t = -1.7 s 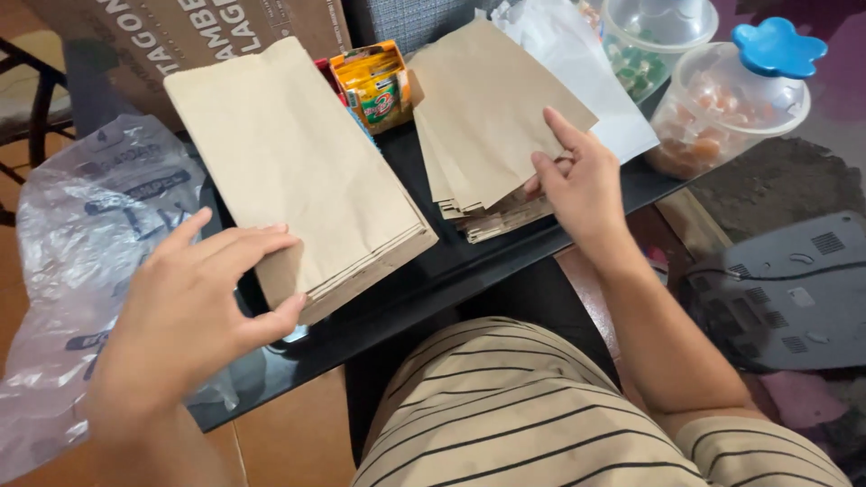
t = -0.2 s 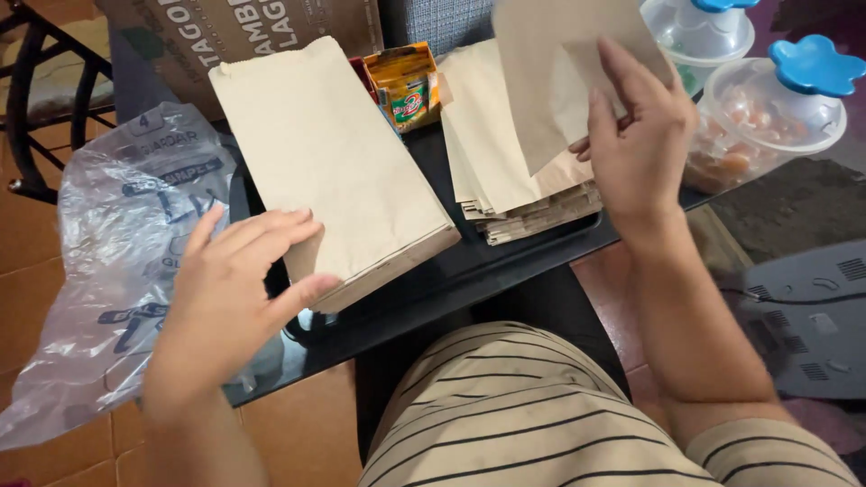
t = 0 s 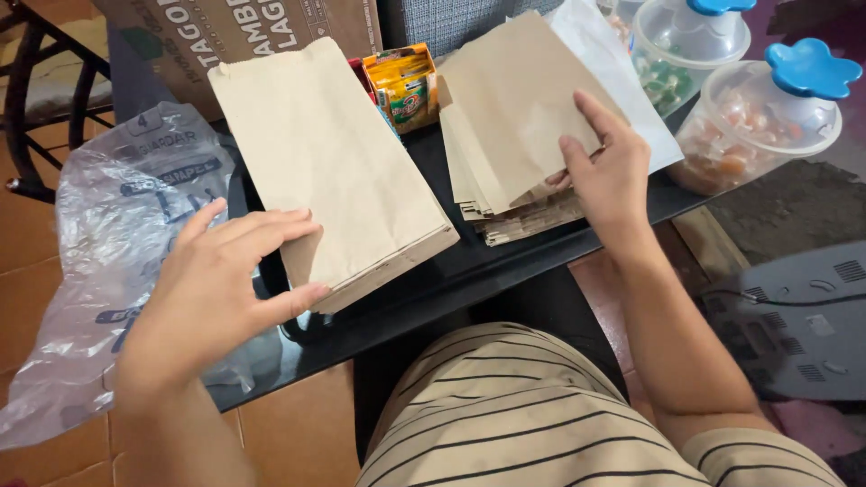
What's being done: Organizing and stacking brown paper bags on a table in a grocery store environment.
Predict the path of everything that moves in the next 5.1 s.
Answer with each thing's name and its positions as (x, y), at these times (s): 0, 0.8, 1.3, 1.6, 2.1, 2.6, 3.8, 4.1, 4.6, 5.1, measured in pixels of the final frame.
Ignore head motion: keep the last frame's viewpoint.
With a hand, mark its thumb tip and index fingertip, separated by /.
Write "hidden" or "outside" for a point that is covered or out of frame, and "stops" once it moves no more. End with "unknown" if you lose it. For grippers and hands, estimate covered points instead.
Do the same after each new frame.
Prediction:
brown paper bag: (528, 106) (508, 112) (508, 112) hidden hidden hidden hidden hidden hidden hidden
brown paper bag: (329, 160) (319, 143) (315, 129) (536, 59) (526, 105) (509, 118) hidden hidden hidden hidden
brown paper bag: hidden hidden hidden (332, 160) (332, 160) (322, 152) (537, 104) (492, 106) stops
brown paper bag: hidden hidden hidden hidden hidden hidden (330, 158) (330, 158) (330, 158) (304, 150)
left hand: (323, 290)/(317, 230) (293, 241)/(310, 202) (304, 251)/(240, 175) (315, 292)/(300, 233) (319, 280)/(317, 230) (314, 261)/(311, 227) (333, 302)/(317, 238) (337, 316)/(313, 235) (307, 286)/(308, 233) (288, 275)/(305, 227)
right hand: (565, 138)/(579, 93) (429, 209)/(424, 180) (413, 206)/(398, 193) (560, 122)/(622, 42) (550, 160)/(635, 92) (386, 231)/(377, 214) (580, 154)/(591, 101) (552, 178)/(564, 140) (448, 234)/(442, 229) (395, 251)/(375, 196)

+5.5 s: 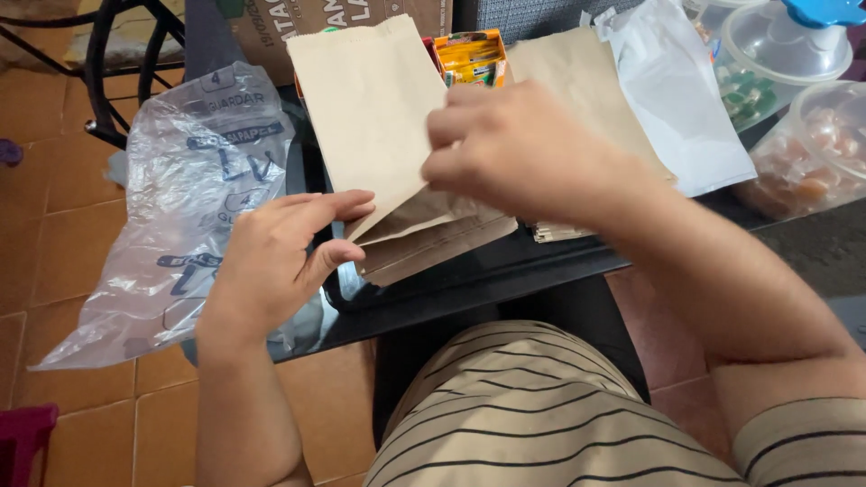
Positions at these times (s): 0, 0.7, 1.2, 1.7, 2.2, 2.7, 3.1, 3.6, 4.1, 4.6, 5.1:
brown paper bag: (379, 124) (624, 67) (599, 99) (605, 109) (605, 109) hidden hidden hidden hidden hidden hidden
brown paper bag: hidden (398, 119) (403, 138) (412, 126) (427, 89) (621, 109) (587, 118) (587, 118) (587, 118) (587, 118) hidden
brown paper bag: hidden hidden hidden hidden (396, 141) (396, 141) (396, 141) (396, 141) (396, 141) (394, 139) (657, 53)
left hand: (361, 252)/(367, 198) (348, 229)/(363, 213) (348, 226)/(369, 223) (357, 224)/(374, 214) (380, 261)/(367, 207) (361, 269)/(376, 212) (358, 275)/(374, 204) (366, 271)/(374, 205) (366, 270)/(373, 205) (367, 252)/(340, 174) (396, 272)/(394, 198)
right hand: (439, 178)/(453, 178) (663, 136)/(673, 121) (623, 182)/(611, 207) (462, 217)/(477, 202) (511, 168)/(480, 109) (651, 158)/(675, 116) (615, 191)/(623, 161) (525, 230)/(516, 222) (514, 232)/(511, 223) (435, 319)/(440, 218) (666, 188)/(682, 119)

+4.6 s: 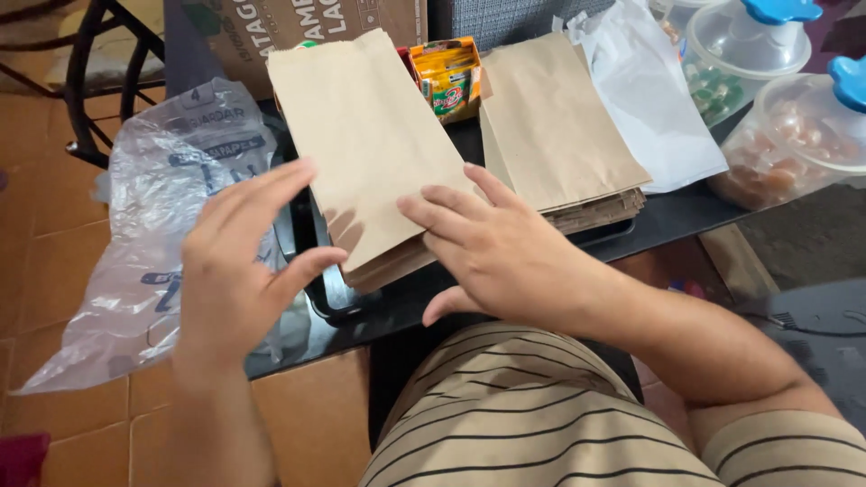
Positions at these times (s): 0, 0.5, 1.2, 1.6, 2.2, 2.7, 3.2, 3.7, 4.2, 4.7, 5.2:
brown paper bag: (372, 146) (624, 52) (566, 115) (566, 115) (566, 115) hidden hidden hidden hidden hidden hidden
brown paper bag: hidden (383, 145) (383, 145) (383, 145) (375, 113) (600, 101) (564, 116) (564, 116) (564, 116) hidden hidden
brown paper bag: hidden hidden hidden hidden (390, 212) (390, 212) (393, 140) (376, 130) (365, 105) (573, 81) (567, 121)
left hand: (347, 258)/(317, 183) (379, 277)/(373, 204) (367, 259)/(373, 203) (364, 259)/(371, 206) (386, 270)/(349, 192) (376, 266)/(372, 224) (358, 247)/(370, 233) (351, 239)/(358, 222) (387, 272)/(370, 219) (356, 247)/(361, 217) (342, 225)/(354, 215)
right hand: (420, 323)/(422, 222) (639, 182)/(654, 114) (546, 222)/(535, 201) (516, 212)/(496, 200) (490, 256)/(478, 187) (585, 195)/(612, 150) (540, 224)/(544, 180) (401, 237)/(399, 214) (443, 177)/(411, 125) (622, 152)/(642, 117) (594, 169)/(595, 160)

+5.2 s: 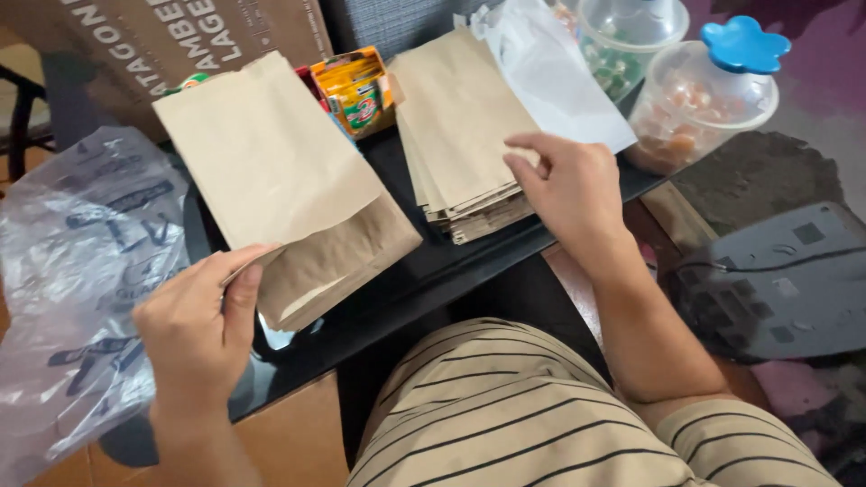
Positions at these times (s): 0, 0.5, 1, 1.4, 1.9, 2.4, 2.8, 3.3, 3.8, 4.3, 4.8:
brown paper bag: (268, 156) (265, 162) (368, 59) (476, 113) (458, 112) (458, 112) (458, 112) (458, 112) hidden hidden hidden
brown paper bag: hidden hidden (284, 183) (284, 183) (275, 177) (265, 172) (262, 174) (269, 176) (469, 34) (464, 104) (464, 104)
left hand: (251, 262)/(266, 249) (259, 280)/(262, 253) (270, 299)/(266, 273) (285, 298)/(270, 264) (270, 294)/(266, 257) (263, 291)/(258, 256) (259, 289)/(256, 255) (289, 299)/(251, 249) (289, 321)/(261, 254) (262, 324)/(271, 260) (261, 294)/(275, 255)
right hand: (507, 161)/(508, 151) (310, 257)/(309, 254) (463, 119)/(465, 33) (527, 137)/(520, 111) (477, 190)/(471, 156) (381, 216)/(396, 206) (383, 209)/(388, 209) (366, 317)/(351, 247) (511, 150)/(519, 80) (474, 208)/(483, 157) (410, 231)/(405, 215)

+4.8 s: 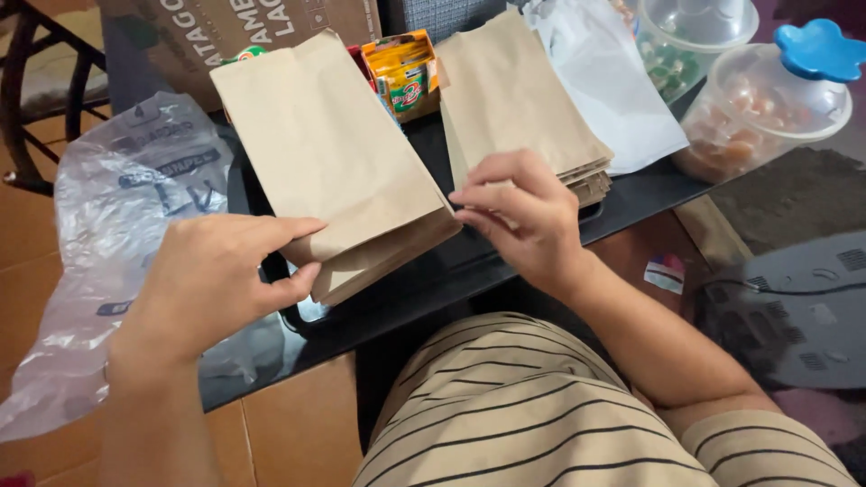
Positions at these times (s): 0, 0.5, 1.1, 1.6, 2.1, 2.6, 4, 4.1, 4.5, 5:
brown paper bag: (327, 146) (314, 145) (313, 141) (545, 59) (510, 107) (510, 102) hidden hidden hidden hidden
brown paper bag: hidden hidden hidden (327, 160) (327, 160) (327, 160) (571, 60) (544, 97) (520, 101) (520, 101)
left hand: (302, 264)/(318, 228) (305, 264)/(317, 231) (331, 297)/(301, 205) (321, 295)/(316, 224) (316, 284)/(318, 226) (321, 280)/(318, 227) (336, 277)/(334, 221) (334, 279)/(334, 222) (332, 277)/(335, 228) (333, 272)/(335, 228)
right hand: (457, 214)/(454, 196) (418, 184)/(405, 165) (410, 192)/(413, 203) (564, 142)/(573, 135) (530, 178)/(524, 206) (468, 228)/(456, 215) (568, 171)/(584, 115) (553, 173)/(573, 126) (514, 200)/(506, 168) (479, 208)/(462, 193)

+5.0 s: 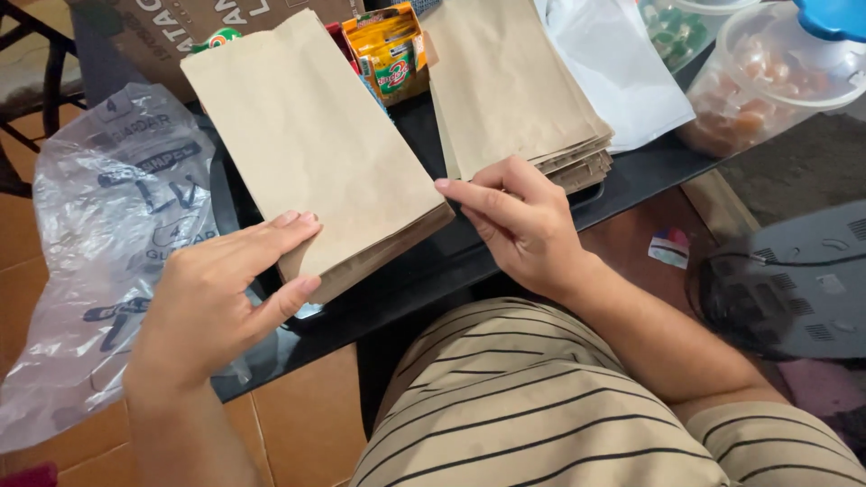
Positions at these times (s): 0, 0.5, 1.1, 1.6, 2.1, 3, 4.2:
brown paper bag: (311, 139) (307, 145) (477, 30) (510, 83) (510, 83) hidden hidden
brown paper bag: hidden hidden (308, 149) (308, 149) (303, 142) (553, 33) (503, 88)
left hand: (314, 276)/(314, 228) (314, 277)/(314, 228) (333, 297)/(304, 220) (309, 280)/(312, 228) (312, 279)/(305, 226) (314, 294)/(303, 225) (302, 281)/(298, 228)
right hand: (469, 201)/(450, 185) (455, 205)/(435, 192) (553, 201)/(538, 95) (516, 183)/(509, 135) (375, 370)/(363, 248) (586, 126)/(603, 73) (466, 215)/(449, 196)

